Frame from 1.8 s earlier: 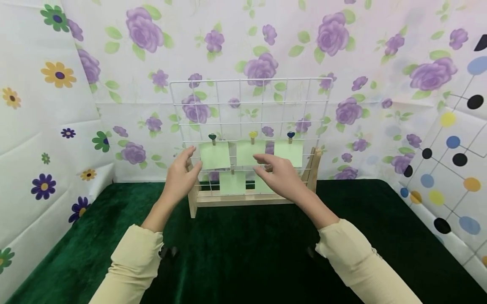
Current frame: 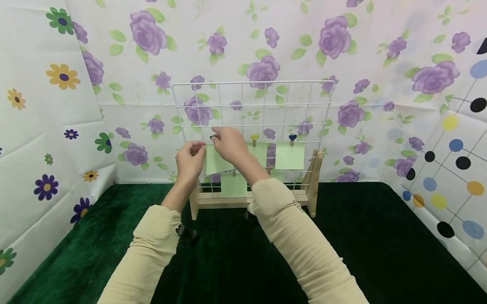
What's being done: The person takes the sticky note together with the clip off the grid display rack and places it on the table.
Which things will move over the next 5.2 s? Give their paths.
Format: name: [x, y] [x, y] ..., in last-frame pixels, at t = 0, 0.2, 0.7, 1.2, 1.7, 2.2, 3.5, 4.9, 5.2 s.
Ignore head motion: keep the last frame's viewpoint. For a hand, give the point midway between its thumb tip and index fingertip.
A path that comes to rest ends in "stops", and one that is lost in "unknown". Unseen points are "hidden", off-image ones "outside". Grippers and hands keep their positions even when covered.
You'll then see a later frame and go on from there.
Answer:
light green sticky note: [218, 160] [218, 160] [217, 160] [217, 160] [217, 160] [218, 164] [199, 215] [169, 233] [169, 234]
green heart wooden clip: [213, 139] [213, 138] [214, 139] [214, 141] [215, 140] [219, 134] [268, 187] [327, 218] [333, 219]
left hand: [204, 145] [204, 143] [203, 146] [203, 146] [203, 147] [204, 151] [189, 198] [156, 220] [155, 221]
right hand: [211, 134] [209, 138] [210, 138] [211, 140] [212, 138] [216, 135] [263, 185] [319, 210] [324, 213]

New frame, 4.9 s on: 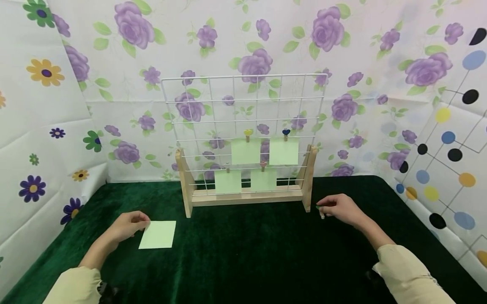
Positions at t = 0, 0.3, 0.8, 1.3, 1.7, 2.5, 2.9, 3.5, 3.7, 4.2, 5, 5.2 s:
left hand: [149, 219] [148, 221] [146, 220] [142, 214] [151, 201] [188, 176] [208, 163] [226, 152] [230, 153] [232, 151] [232, 146] [232, 145]
right hand: [313, 206] [319, 208] [319, 209] [324, 201] [322, 186] [289, 161] [270, 149] [253, 135] [250, 131] [243, 132] stops

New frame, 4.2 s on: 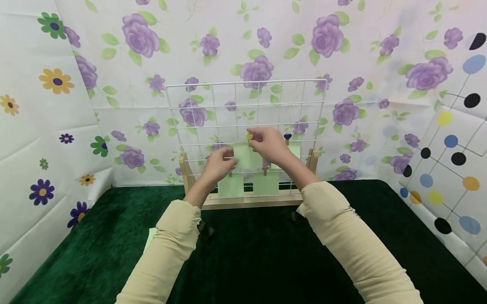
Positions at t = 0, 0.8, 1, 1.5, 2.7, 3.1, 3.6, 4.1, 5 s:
light green sticky note: [247, 156] [247, 157] [248, 157] [247, 157] [244, 165] [240, 175] [237, 196] [221, 211] [204, 227]
yellow heart wooden clip: [250, 139] [249, 140] [250, 140] [250, 141] [257, 142] [259, 153] [270, 170] [281, 182] [329, 209]
left hand: [234, 155] [234, 150] [234, 148] [234, 149] [229, 156] [227, 164] [223, 185] [209, 200] [192, 215]
right hand: [245, 136] [243, 137] [243, 139] [245, 141] [251, 141] [255, 152] [264, 166] [276, 178] [322, 203]

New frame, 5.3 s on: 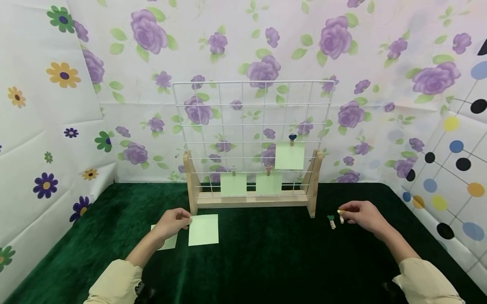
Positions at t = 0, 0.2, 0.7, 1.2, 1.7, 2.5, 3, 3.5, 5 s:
left hand: [190, 216] [188, 217] [184, 219] [182, 220] [181, 216] [192, 202] [215, 188] [246, 171] [279, 155]
right hand: [334, 210] [336, 213] [335, 215] [333, 216] [333, 212] [329, 191] [320, 171] [313, 154] [286, 135]

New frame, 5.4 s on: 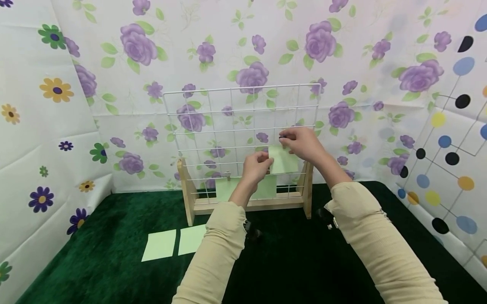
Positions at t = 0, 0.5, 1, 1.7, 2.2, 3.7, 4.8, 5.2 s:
light green sticky note: [283, 159] [283, 159] [283, 159] [281, 166] [273, 176] [234, 223] [223, 233] [222, 234]
blue heart wooden clip: [282, 139] [283, 142] [283, 142] [285, 139] [293, 148] [326, 199] [339, 217] [341, 219]
left hand: [270, 158] [268, 158] [269, 159] [266, 164] [259, 173] [220, 218] [209, 229] [208, 231]
right hand: [276, 139] [278, 141] [280, 141] [281, 138] [288, 146] [320, 193] [334, 212] [335, 213]

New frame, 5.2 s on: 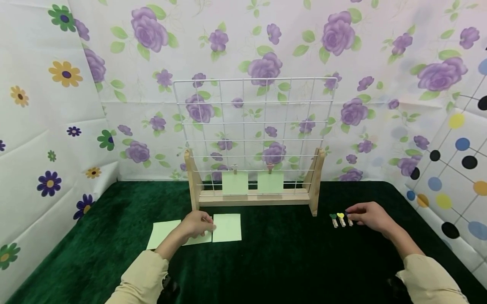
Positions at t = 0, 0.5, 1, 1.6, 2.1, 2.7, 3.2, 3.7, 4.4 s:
left hand: [213, 224] [210, 220] [209, 209] [213, 197] [220, 184] [222, 179] stops
right hand: [342, 212] [343, 212] [338, 199] [306, 187] [268, 177] [239, 167] [232, 165] [229, 165] [230, 169]

